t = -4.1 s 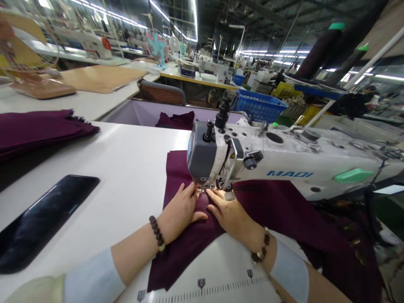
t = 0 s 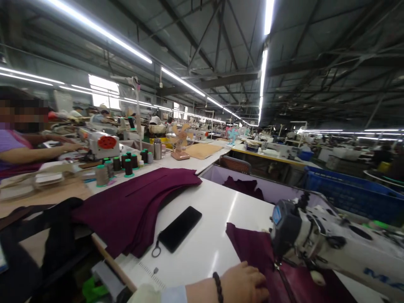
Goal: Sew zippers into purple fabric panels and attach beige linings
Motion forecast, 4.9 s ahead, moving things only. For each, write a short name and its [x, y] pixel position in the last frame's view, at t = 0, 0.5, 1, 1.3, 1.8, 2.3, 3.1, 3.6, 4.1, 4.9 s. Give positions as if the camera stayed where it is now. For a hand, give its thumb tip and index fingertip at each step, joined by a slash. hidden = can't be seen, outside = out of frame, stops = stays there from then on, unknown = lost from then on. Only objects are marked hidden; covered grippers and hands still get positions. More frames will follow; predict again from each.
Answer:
purple fabric panel with zipper: [287, 279] outside outside outside outside outside outside outside outside outside
left hand: outside/[263, 296] outside [264, 294]/[279, 300] outside/[279, 280] outside/[284, 288] outside/[285, 290] outside/[285, 286] outside outside outside

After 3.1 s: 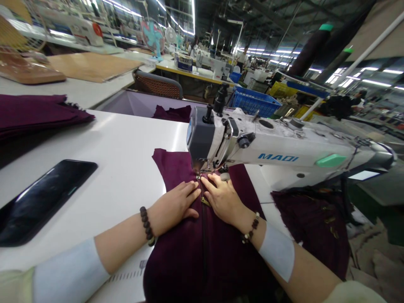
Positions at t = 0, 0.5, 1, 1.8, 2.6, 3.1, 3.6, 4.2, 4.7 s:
purple fabric panel with zipper: [202, 223] [203, 222] [205, 241] [243, 216] [234, 216] [238, 221] [208, 246] [206, 249] [206, 240]
left hand: [197, 216]/[201, 191] [184, 225]/[194, 215] outside/[162, 279] [213, 271]/[218, 255] [212, 285]/[204, 285] [209, 282]/[204, 283] [161, 232]/[164, 214] [190, 299]/[202, 236] outside/[200, 241]
right hand: [206, 192]/[201, 179] [213, 205]/[203, 197] outside/[204, 259] [243, 288]/[236, 251] [245, 289]/[231, 247] outside/[234, 256] outside/[196, 284] [213, 297]/[203, 262] [208, 290]/[201, 253]

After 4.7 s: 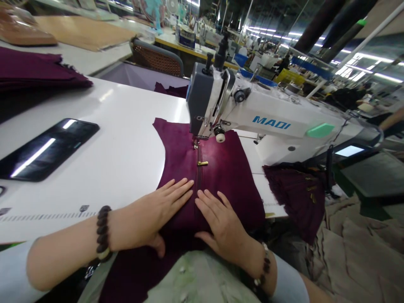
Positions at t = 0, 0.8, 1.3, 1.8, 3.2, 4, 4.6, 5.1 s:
purple fabric panel with zipper: [199, 195] [199, 185] [198, 181] [198, 180] [195, 182] [196, 178] [196, 164] [197, 159]
left hand: [162, 253]/[193, 196] [192, 213]/[199, 175] [190, 198]/[197, 173] [189, 201]/[196, 176] [192, 178]/[196, 158] [192, 202]/[198, 183] [193, 176]/[198, 163] [194, 179]/[198, 165]
right hand: [198, 230]/[194, 203] [205, 195]/[198, 178] [205, 180]/[197, 166] [204, 180]/[197, 166] [201, 163]/[201, 148] [203, 178]/[197, 163] [200, 159]/[198, 146] [201, 160]/[199, 148]

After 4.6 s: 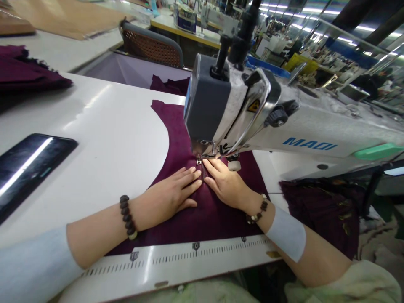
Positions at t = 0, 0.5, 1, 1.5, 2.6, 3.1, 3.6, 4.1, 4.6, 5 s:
purple fabric panel with zipper: [201, 185] [202, 179] [202, 171] [202, 166] [208, 179] [215, 182] [215, 196] [225, 198] [227, 196] [226, 195]
left hand: [197, 203]/[203, 184] [198, 206]/[203, 186] [198, 194]/[203, 176] [199, 183]/[203, 168] [183, 167]/[192, 163] [202, 201]/[203, 181] [203, 188]/[196, 170] [203, 194]/[197, 169] [202, 192]/[195, 167] [202, 186]/[195, 165]
right hand: [206, 178]/[202, 160] [207, 180]/[204, 163] [206, 171]/[202, 163] [205, 164]/[204, 167] [206, 188]/[209, 170] [231, 159]/[229, 153] [217, 183]/[218, 166] [204, 182]/[202, 165] [204, 180]/[202, 163] [203, 176]/[200, 160]

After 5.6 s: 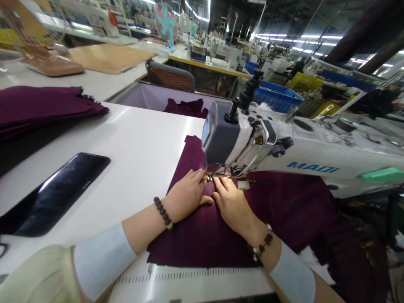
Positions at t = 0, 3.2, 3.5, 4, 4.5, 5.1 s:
beige lining piece: hidden [257, 239] [254, 245] [236, 226] [230, 223] [252, 260]
left hand: [214, 202]/[208, 179] outside [222, 300]/[219, 274] [193, 254]/[192, 254] [189, 242]/[181, 250] [207, 208]/[215, 203]
right hand: [215, 192]/[211, 178] [220, 273]/[220, 255] outside/[226, 271] [259, 266]/[253, 267] [252, 249]/[265, 262] [227, 265]/[212, 233]

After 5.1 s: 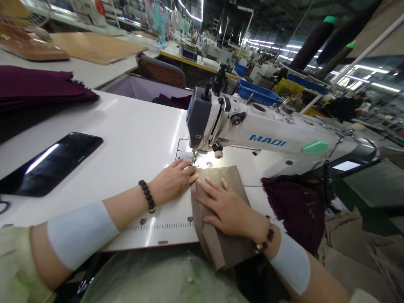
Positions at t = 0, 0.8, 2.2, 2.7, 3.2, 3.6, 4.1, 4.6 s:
beige lining piece: [224, 215] [216, 194] hidden hidden hidden [217, 191] [214, 193] [216, 212]
purple zipper strip with brass pull: hidden hidden hidden hidden [348, 204] [194, 190] [195, 190] [197, 208]
left hand: [191, 180]/[198, 177] [192, 170]/[191, 162] unknown
right hand: [204, 219]/[193, 197] [194, 184]/[194, 165] [299, 213]/[287, 200] [306, 209]/[296, 200] [325, 200]/[315, 190] [200, 201]/[192, 204] [197, 183]/[192, 180] [200, 195]/[194, 181]

